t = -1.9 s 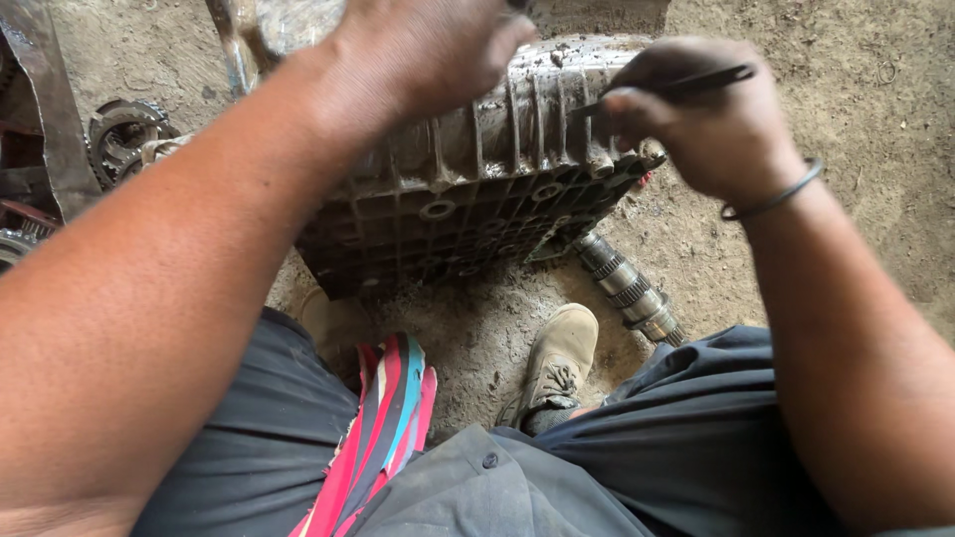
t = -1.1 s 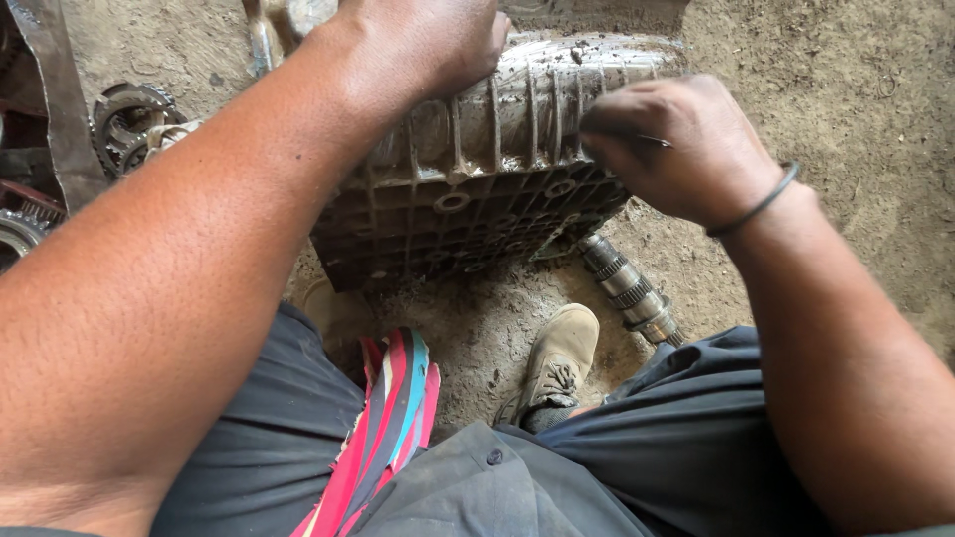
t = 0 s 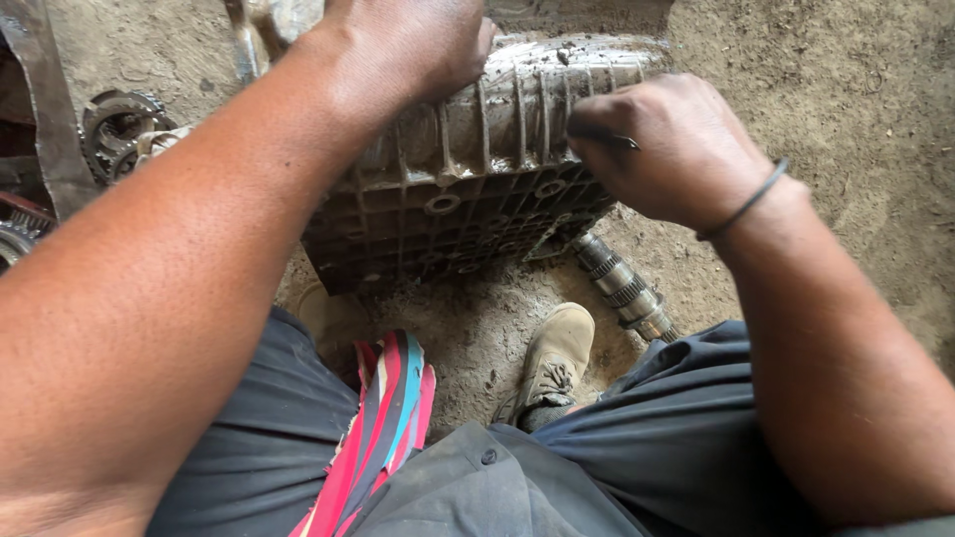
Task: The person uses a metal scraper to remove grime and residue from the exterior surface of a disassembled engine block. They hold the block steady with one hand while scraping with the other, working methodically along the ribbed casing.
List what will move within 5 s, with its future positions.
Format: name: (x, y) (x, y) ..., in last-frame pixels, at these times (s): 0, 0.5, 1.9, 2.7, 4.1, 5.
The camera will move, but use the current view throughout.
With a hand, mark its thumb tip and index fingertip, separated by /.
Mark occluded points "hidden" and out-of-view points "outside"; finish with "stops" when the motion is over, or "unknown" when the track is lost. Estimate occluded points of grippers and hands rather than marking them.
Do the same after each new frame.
flat black metal scraper blade: (601, 137) (608, 123) (605, 149) (622, 119) (623, 99) (619, 73)
left hand: (468, 23)/(440, 39) (477, 18)/(449, 20) (481, 18)/(454, 29) (482, 17)/(451, 30) (473, 17)/(442, 22) (470, 25)/(440, 21)
right hand: (585, 131)/(593, 147) (573, 124)/(579, 136) (585, 130)/(585, 147) (581, 119)/(579, 128) (569, 129)/(566, 140) (573, 104)/(572, 123)

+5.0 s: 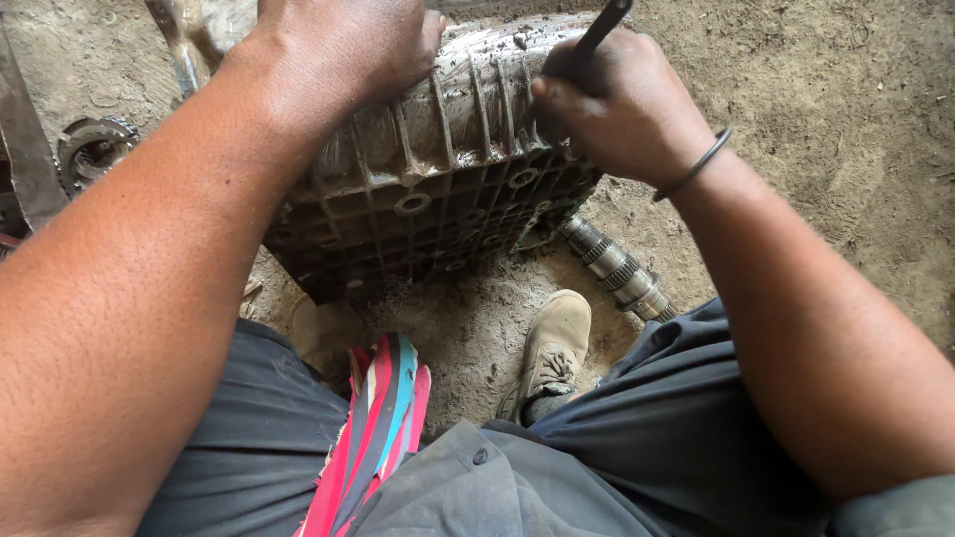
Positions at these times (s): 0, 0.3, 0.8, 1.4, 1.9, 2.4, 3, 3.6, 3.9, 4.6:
flat black metal scraper blade: (579, 54) (573, 60) (574, 65) (611, 31) (591, 50) (596, 28) (585, 31) (604, 40) (604, 39) (609, 76)
left hand: (423, 19)/(393, 19) (418, 18)/(388, 20) (422, 15)/(392, 24) (422, 15)/(393, 21) (413, 17)/(386, 28) (415, 19)/(386, 26) (409, 23)/(386, 31) (408, 27)/(387, 25) (418, 26)/(394, 18) (430, 41)/(397, 5)
right hand: (535, 90)/(538, 110) (528, 90)/(531, 120) (543, 83)/(541, 91) (560, 41)/(563, 48) (558, 50)/(561, 65) (566, 30)/(561, 65) (561, 27)/(558, 63) (565, 40)/(562, 81) (562, 42)/(558, 79) (558, 65)/(569, 99)

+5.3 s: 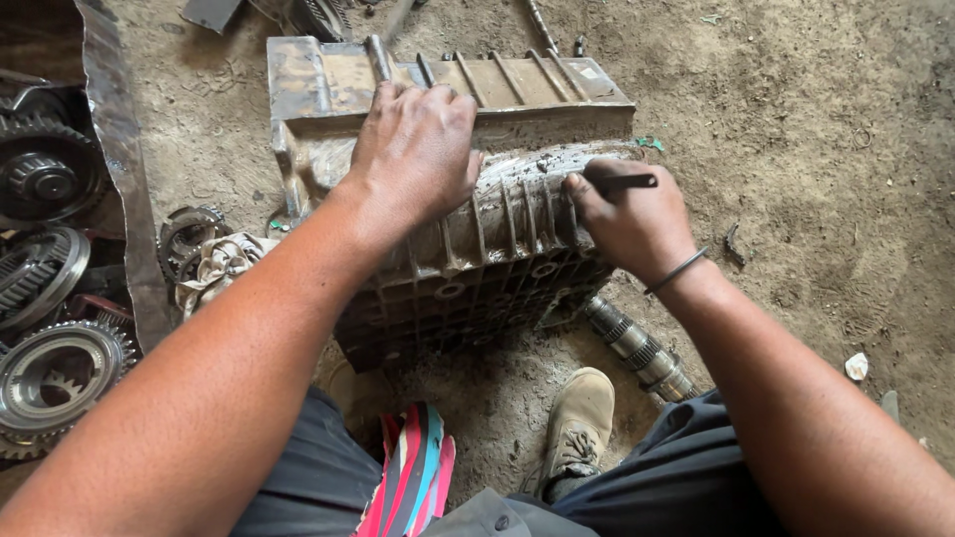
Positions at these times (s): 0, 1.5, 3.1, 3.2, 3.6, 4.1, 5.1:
flat black metal scraper blade: (613, 183) (602, 183) (633, 152) (640, 141) (621, 147) (610, 135) (613, 127)
right hand: (568, 176)/(579, 190) (574, 176)/(579, 182) (620, 146)/(612, 157) (597, 147)/(592, 157) (563, 159)/(569, 161) (564, 146)/(563, 152) (563, 146)/(566, 150)

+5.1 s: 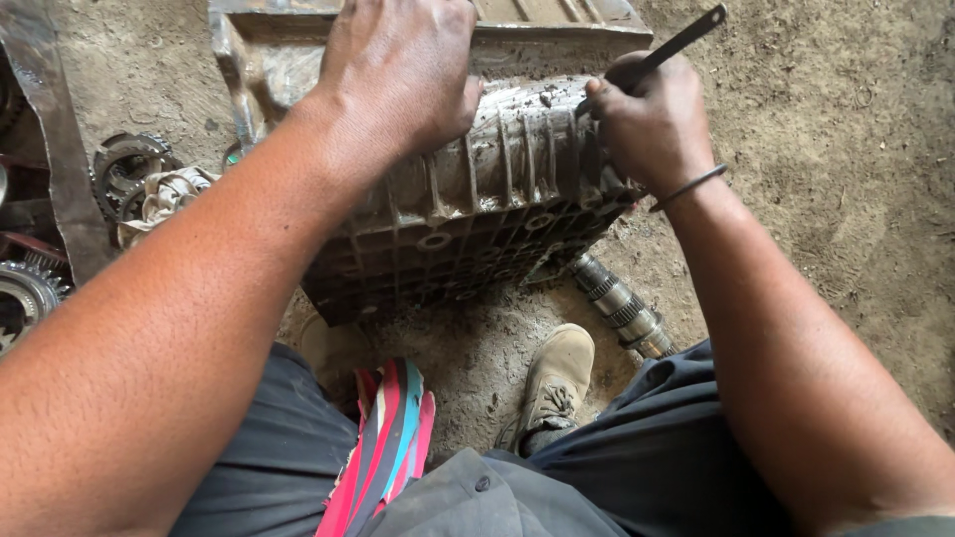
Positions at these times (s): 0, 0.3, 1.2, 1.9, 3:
flat black metal scraper blade: (649, 63) (647, 67) (620, 68) stops
left hand: (461, 76)/(434, 33) (462, 76)/(432, 42) (460, 73)/(433, 28) (461, 74)/(436, 21) (471, 73)/(447, 13)
right hand: (587, 82)/(587, 89) (584, 91)/(586, 99) (574, 85)/(576, 94) (573, 83)/(578, 98) (576, 88)/(577, 119)

